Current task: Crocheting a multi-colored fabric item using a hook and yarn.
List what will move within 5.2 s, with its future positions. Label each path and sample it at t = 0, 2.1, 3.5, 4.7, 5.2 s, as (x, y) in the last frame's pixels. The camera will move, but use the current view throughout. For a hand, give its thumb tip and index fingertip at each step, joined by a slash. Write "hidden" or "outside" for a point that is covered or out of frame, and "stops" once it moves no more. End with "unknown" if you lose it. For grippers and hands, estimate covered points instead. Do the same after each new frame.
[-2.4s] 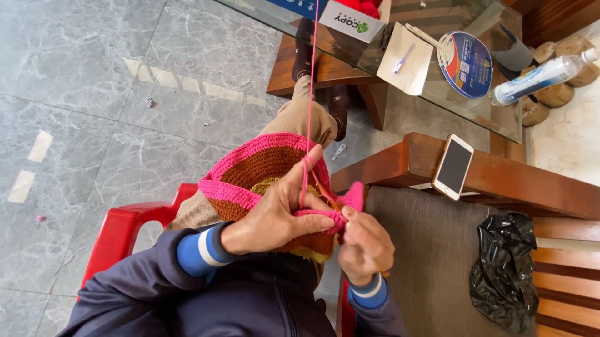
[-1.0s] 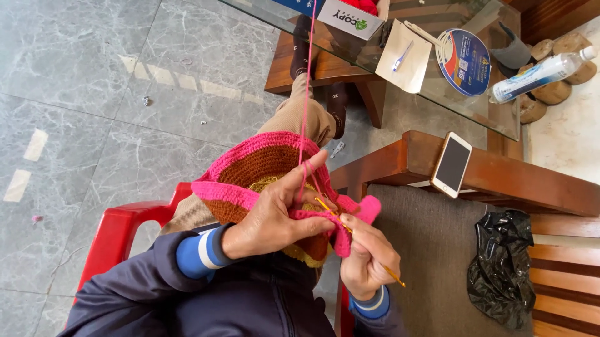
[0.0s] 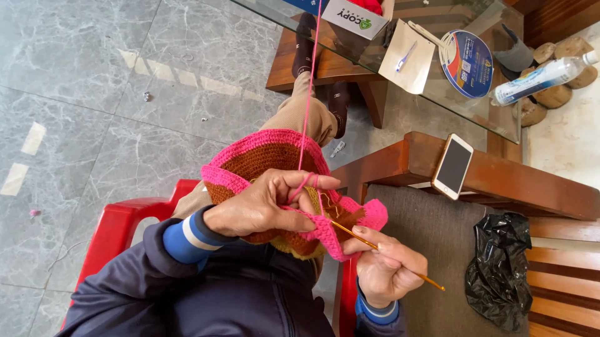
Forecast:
pink, brown and yellow crocheted piece: (272, 178) (486, 64) (289, 211) (273, 192) (271, 192)
gold crochet hook: (384, 253) hidden (368, 222) (377, 226) (339, 236)
pink yarn strand: (308, 98) hidden (296, 98) (301, 108) (306, 108)
left hand: (317, 228)/(342, 186) (411, 34)/(380, 44) (297, 180)/(313, 162) (323, 227)/(333, 201) (329, 221)/(331, 179)

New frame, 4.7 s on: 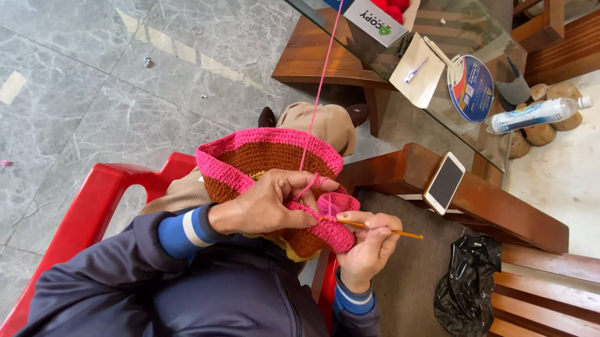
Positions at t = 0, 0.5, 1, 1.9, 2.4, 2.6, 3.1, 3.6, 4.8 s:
gold crochet hook: (371, 227) (333, 232) (340, 252) (376, 235) (353, 226) (340, 223) (351, 229) (362, 244) (362, 230)
left hand: (320, 220)/(333, 196) (327, 215)/(333, 175) (323, 214)/(332, 186) (325, 217)/(325, 192) (331, 219)/(330, 154) (330, 218)/(331, 154) (326, 223)/(335, 159) (321, 216)/(332, 159) (328, 228)/(342, 172)
right hand: (386, 229)/(371, 224) (330, 231)/(331, 227) (338, 248)/(338, 235) (385, 236)/(374, 230) (356, 229)/(353, 217) (339, 228)/(342, 217) (359, 238)/(354, 224) (365, 249)/(364, 235) (371, 237)/(365, 227)

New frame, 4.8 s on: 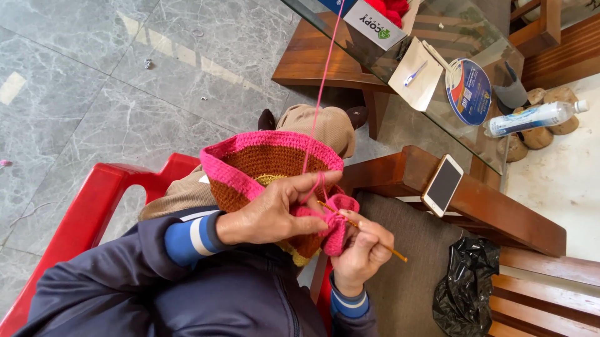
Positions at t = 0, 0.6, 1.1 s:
gold crochet hook: (362, 230) (342, 232) (341, 232)
right hand: (370, 237)/(364, 227) (338, 238)/(341, 229) (338, 236)/(343, 230)

